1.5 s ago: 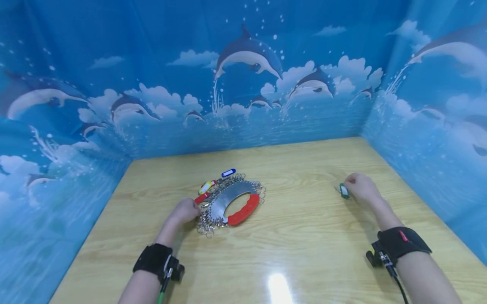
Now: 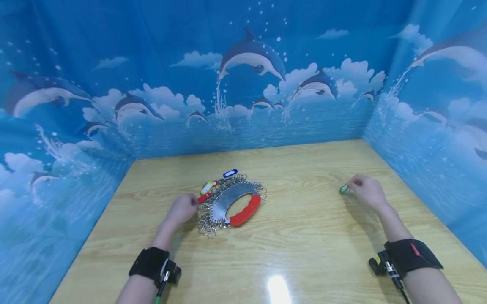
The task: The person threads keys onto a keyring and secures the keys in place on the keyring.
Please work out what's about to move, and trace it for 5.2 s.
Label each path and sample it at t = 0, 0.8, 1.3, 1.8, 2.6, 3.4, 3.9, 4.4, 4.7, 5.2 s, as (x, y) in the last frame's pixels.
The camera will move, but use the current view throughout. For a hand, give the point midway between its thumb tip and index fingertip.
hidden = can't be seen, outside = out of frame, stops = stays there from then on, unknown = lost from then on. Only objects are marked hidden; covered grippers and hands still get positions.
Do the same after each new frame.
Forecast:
key with green tag: (345, 188) (330, 188) (269, 191) (229, 200) (221, 205) (219, 207) stops
left hand: (195, 207) (204, 208) (210, 207) (209, 205) stops
right hand: (348, 183) (320, 176) (264, 189) (218, 199) (211, 199) stops

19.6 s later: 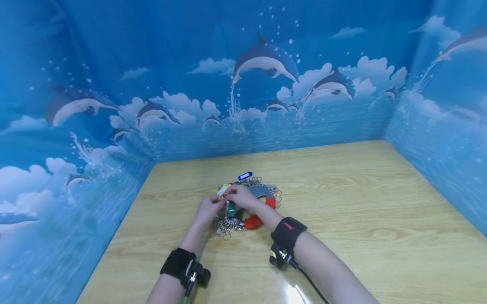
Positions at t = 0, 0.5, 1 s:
key with green tag: (231, 209) (211, 207) (200, 218)
left hand: (223, 204) (199, 202) (193, 196)
right hand: (223, 197) (209, 203) (198, 204)

